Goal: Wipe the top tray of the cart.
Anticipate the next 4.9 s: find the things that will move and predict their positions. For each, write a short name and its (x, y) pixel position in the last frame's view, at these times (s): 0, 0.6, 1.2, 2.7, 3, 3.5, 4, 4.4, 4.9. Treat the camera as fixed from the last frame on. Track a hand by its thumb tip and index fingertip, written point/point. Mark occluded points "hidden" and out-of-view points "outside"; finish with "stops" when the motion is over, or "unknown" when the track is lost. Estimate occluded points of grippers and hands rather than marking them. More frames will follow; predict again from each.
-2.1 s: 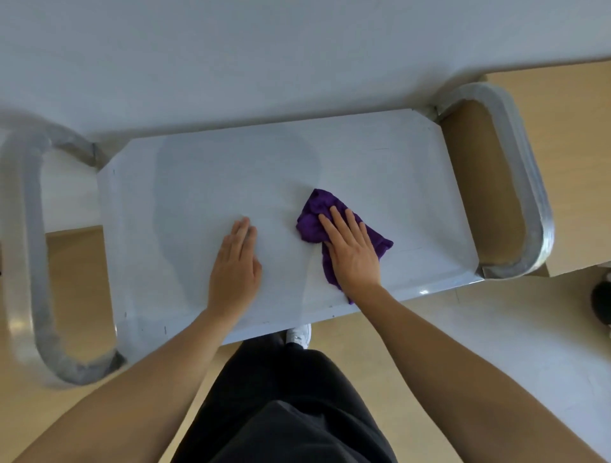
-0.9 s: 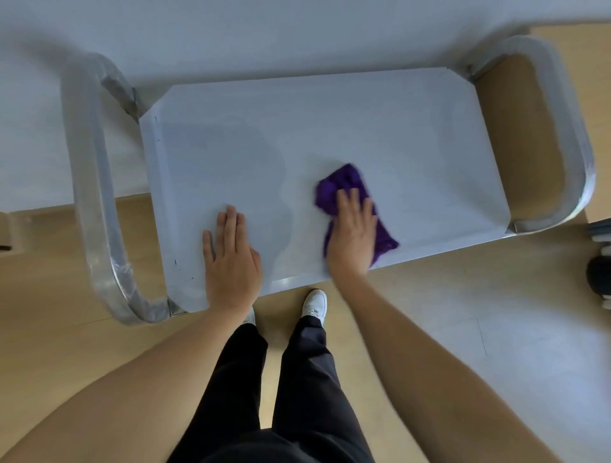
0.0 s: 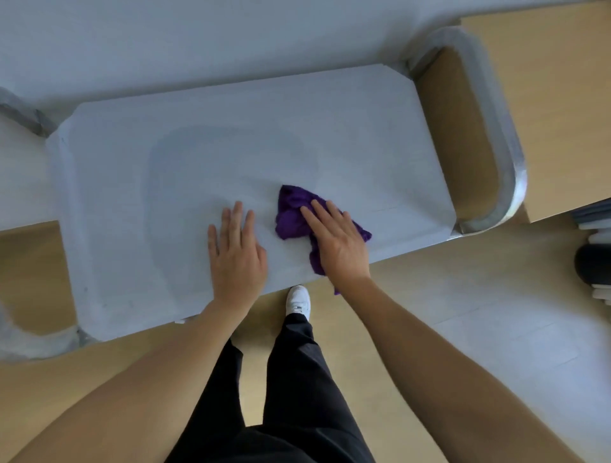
purple cleaning cloth: (317, 227) (325, 193) (235, 157) (173, 242) (160, 286) (175, 275) (208, 246) (201, 246) (225, 264)
left hand: (251, 243)/(247, 215) (267, 235)/(260, 209) (144, 219)/(131, 193) (115, 306)/(99, 276) (111, 312)/(103, 293) (137, 252)/(135, 242) (189, 247)/(177, 255) (160, 256)/(157, 264) (150, 306)/(150, 298)
right hand: (327, 235)/(310, 208) (317, 210)/(303, 182) (237, 164)/(215, 140) (190, 256)/(148, 238) (144, 311)/(137, 293) (171, 243)/(190, 251) (240, 234)/(248, 241) (197, 240)/(221, 211) (224, 266)/(226, 248)

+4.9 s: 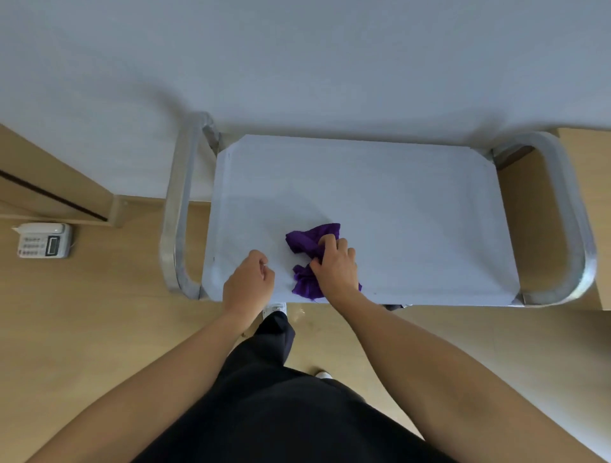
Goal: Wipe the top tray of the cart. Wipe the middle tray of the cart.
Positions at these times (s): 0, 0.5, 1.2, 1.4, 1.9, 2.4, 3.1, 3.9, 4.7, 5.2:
purple cleaning cloth: (320, 258) (327, 349) (275, 321) (268, 292) (254, 281) (252, 286) (259, 284) (272, 279) (289, 272) (284, 271)
left hand: (265, 267)/(265, 263) (275, 365)/(277, 365) (239, 341)/(243, 329) (241, 313)/(241, 299) (234, 306)/(241, 298) (233, 307)/(238, 308) (236, 304)/(241, 297) (253, 301)/(249, 292) (261, 281)/(256, 273) (259, 278)/(251, 266)
right hand: (319, 259)/(324, 246) (329, 349)/(333, 330) (278, 323)/(280, 309) (266, 286)/(266, 287) (254, 285)/(256, 275) (241, 287)/(235, 276) (247, 285)/(242, 268) (260, 279)/(259, 260) (274, 270)/(277, 251) (270, 269)/(267, 250)

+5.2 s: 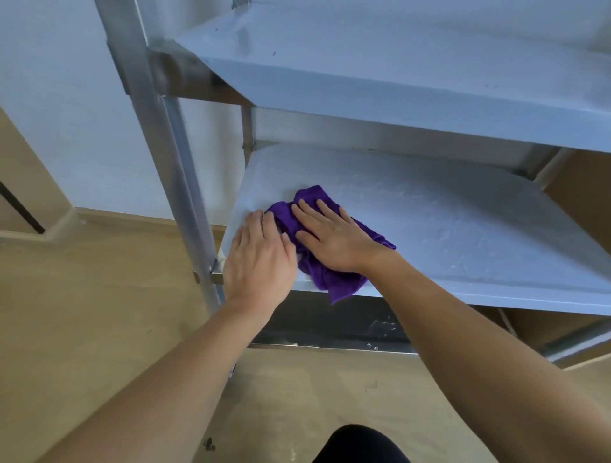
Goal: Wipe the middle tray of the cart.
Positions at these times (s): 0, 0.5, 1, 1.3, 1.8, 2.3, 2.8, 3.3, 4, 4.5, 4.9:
purple cleaning cloth: (325, 241) (285, 189) (287, 169) (297, 198) (307, 199) (360, 200) (318, 235) (365, 249) (503, 258) (502, 259) (520, 264)
left hand: (280, 238)/(264, 220) (282, 235)/(265, 216) (282, 236)/(270, 222) (281, 237)/(271, 231) (278, 240)/(270, 234) (287, 233)/(274, 231) (303, 222)/(286, 211) (317, 248)/(319, 222) (398, 257)/(389, 239) (401, 256)/(389, 241) (402, 258)/(390, 245)
right hand: (300, 228)/(295, 202) (265, 180)/(263, 161) (270, 158)/(273, 145) (275, 192)/(274, 173) (287, 190)/(291, 172) (338, 187)/(342, 177) (293, 227)/(293, 203) (348, 237)/(347, 215) (489, 243)/(490, 225) (489, 242)/(489, 225) (508, 243)/(509, 228)

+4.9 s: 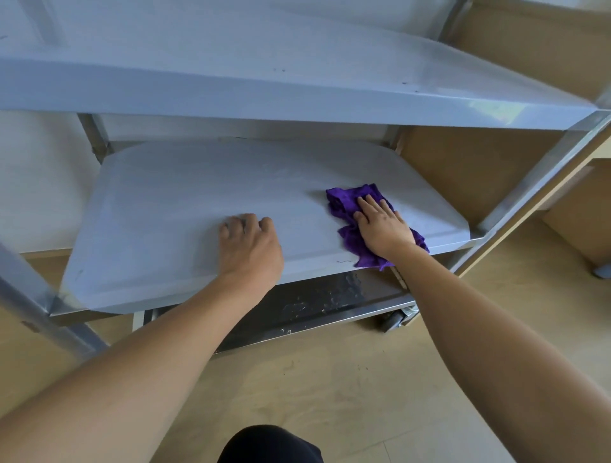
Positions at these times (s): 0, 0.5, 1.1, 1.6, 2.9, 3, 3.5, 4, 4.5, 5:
purple cleaning cloth: (372, 225) (370, 224) (370, 222) (428, 217) (409, 200) (394, 193) (356, 206) (386, 179) (372, 161) (363, 188)
left hand: (265, 243)/(255, 234) (332, 229)/(329, 217) (333, 233)/(328, 219) (331, 229)/(329, 214) (335, 228)/(326, 218) (335, 229)/(326, 217) (312, 219)/(306, 203) (316, 215)/(312, 209) (315, 221)/(310, 217) (316, 219)/(311, 215)
right hand: (359, 210)/(361, 196) (360, 209)/(360, 194) (357, 206)/(358, 190) (420, 202)/(420, 192) (397, 187)/(401, 179) (381, 182)/(386, 172) (346, 194)/(345, 180) (384, 171)/(387, 163) (354, 150)/(365, 144) (352, 180)/(354, 166)

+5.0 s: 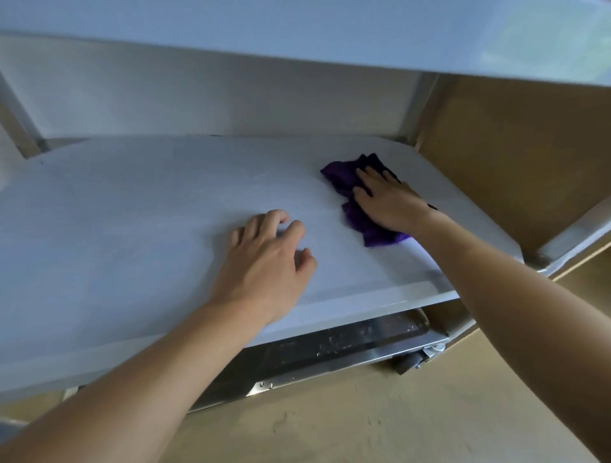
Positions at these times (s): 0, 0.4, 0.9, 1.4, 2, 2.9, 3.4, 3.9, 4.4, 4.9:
purple cleaning cloth: (372, 197) (393, 168) (354, 170) (393, 171) (300, 164) (372, 215) (343, 230) (333, 232) (225, 211) (332, 189)
left hand: (304, 247)/(298, 239) (299, 247)/(297, 242) (302, 251)/(297, 247) (304, 249)/(298, 245) (306, 247)/(300, 237) (308, 241)/(300, 229) (286, 238)/(280, 241) (160, 242)/(155, 224) (140, 249)/(127, 240) (149, 247)/(156, 234)
right hand: (357, 187)/(360, 168) (379, 155)/(386, 149) (338, 161)/(336, 144) (382, 158)/(383, 147) (286, 154)/(279, 139) (350, 201)/(355, 180) (322, 214)/(322, 190) (306, 221)/(304, 193) (196, 201)/(199, 174) (321, 178)/(324, 163)

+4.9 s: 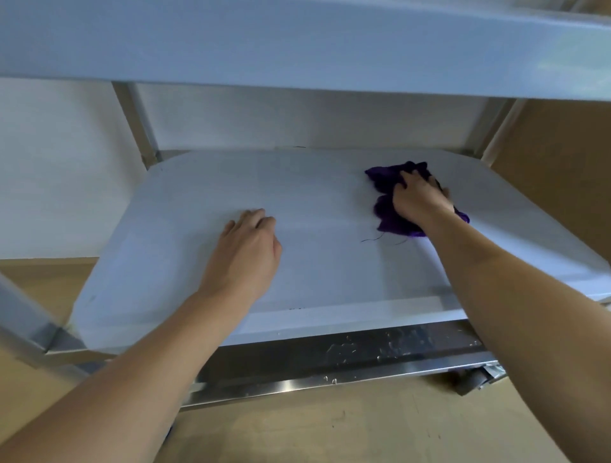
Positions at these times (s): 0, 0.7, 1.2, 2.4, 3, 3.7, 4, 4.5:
purple cleaning cloth: (411, 198) (404, 184) (343, 167) (307, 181) (333, 243) (296, 216) (276, 178) (231, 182)
left hand: (264, 237)/(265, 227) (267, 234)/(270, 223) (271, 237)/(273, 224) (273, 227)/(274, 216) (262, 229)/(266, 211) (206, 251)/(205, 242) (209, 249)/(207, 236) (202, 241)/(201, 232)
right hand: (402, 187)/(403, 173) (397, 169)/(398, 172) (321, 156)/(330, 145) (289, 178)/(279, 161) (301, 233)/(292, 208) (277, 209)/(295, 181) (253, 173)/(272, 150) (211, 182)/(199, 169)

